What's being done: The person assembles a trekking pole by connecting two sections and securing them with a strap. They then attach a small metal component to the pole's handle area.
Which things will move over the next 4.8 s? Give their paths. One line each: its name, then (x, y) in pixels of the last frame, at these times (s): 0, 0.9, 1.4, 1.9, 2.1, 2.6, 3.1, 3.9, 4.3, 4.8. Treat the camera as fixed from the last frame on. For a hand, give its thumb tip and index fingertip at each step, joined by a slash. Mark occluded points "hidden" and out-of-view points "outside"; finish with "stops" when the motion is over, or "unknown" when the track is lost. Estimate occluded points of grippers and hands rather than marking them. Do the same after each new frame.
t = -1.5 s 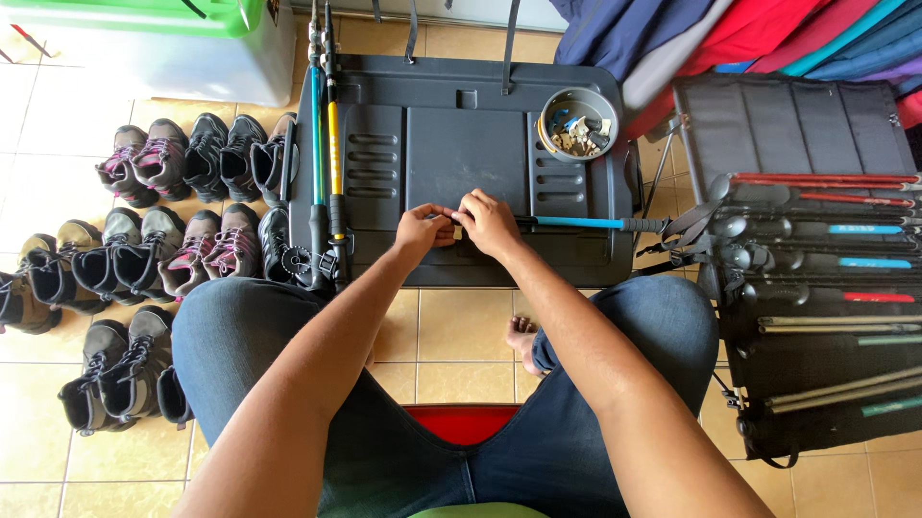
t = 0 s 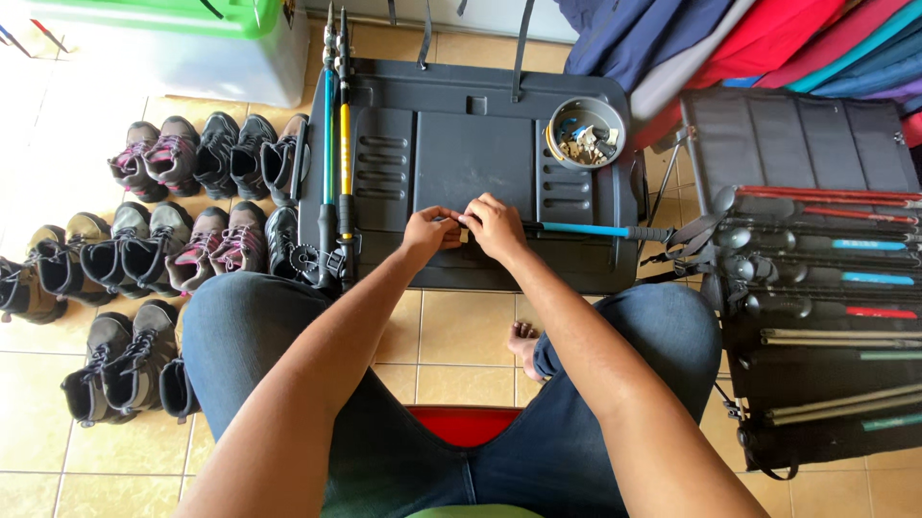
left hand: (455, 223)/(459, 215) (457, 225)/(459, 216) (464, 227)/(462, 215) (464, 224)/(461, 214) (465, 219)/(463, 209) (470, 197)/(457, 202) (473, 213)/(459, 213) (465, 218)/(466, 216) (475, 214)/(459, 216) (482, 231)/(461, 218)
right hand: (463, 219)/(468, 217) (465, 219)/(468, 219) (472, 221)/(471, 205) (504, 238)/(504, 211) (508, 228)/(503, 216) (510, 218)/(501, 206) (507, 223)/(495, 211) (506, 222)/(495, 210) (505, 224)/(496, 212) (485, 235)/(490, 214)

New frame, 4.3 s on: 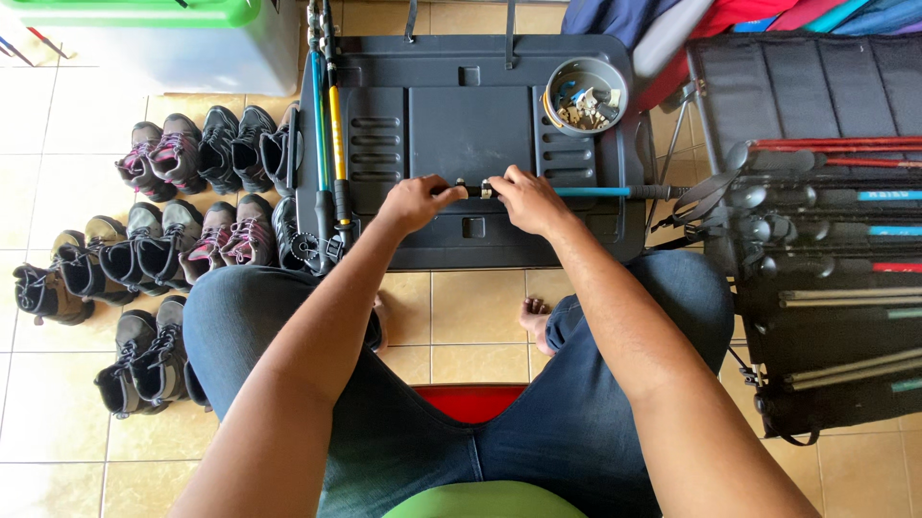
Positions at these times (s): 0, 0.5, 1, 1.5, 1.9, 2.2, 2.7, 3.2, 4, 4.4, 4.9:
left hand: (465, 190)/(450, 193) (473, 208)/(453, 195) (475, 215)/(458, 195) (477, 214)/(458, 190) (477, 214)/(458, 191) (475, 212)/(458, 191) (480, 218)/(457, 197) stops
right hand: (499, 198)/(489, 186) (478, 211)/(482, 189) (479, 205)/(485, 192) (484, 204)/(485, 190) (486, 204)/(483, 189) (487, 206)/(485, 190) (483, 209)/(486, 197) (477, 209)/(478, 192) (480, 211)/(472, 189) stops

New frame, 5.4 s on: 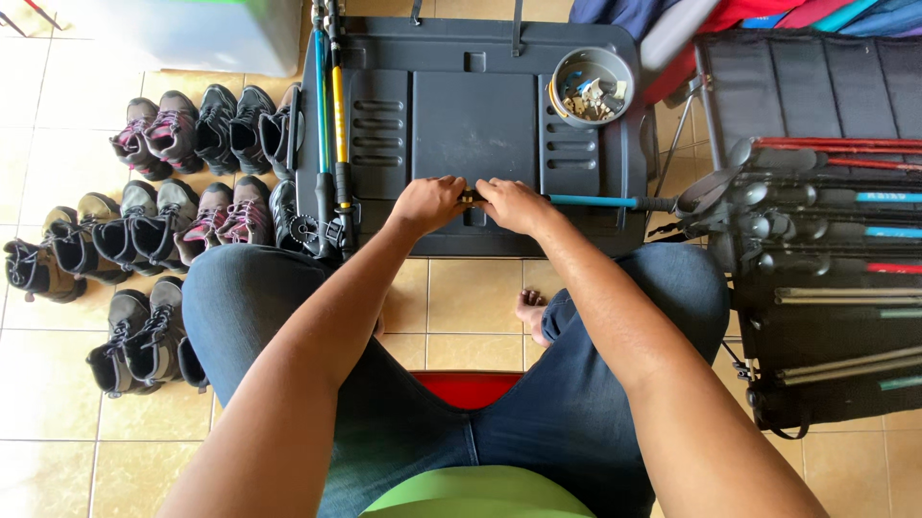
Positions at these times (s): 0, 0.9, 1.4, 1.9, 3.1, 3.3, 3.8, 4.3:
blue and black trekking pole: (556, 200) (551, 193) (537, 189) (523, 177) (514, 166) (517, 174) (531, 185) (542, 186)
left hand: (465, 208)/(459, 188) (463, 196)/(463, 173) (460, 188)/(464, 171) (449, 178)/(449, 156) (374, 147)/(377, 135) (399, 167)/(398, 160) (419, 184)/(417, 174) (432, 188)/(429, 179)
right hand: (479, 204)/(477, 193) (489, 196)/(485, 183) (501, 191)/(497, 179) (503, 186)/(498, 170) (560, 182)/(554, 171) (565, 185)/(557, 179) (583, 127)/(579, 132) (600, 111)/(595, 94)

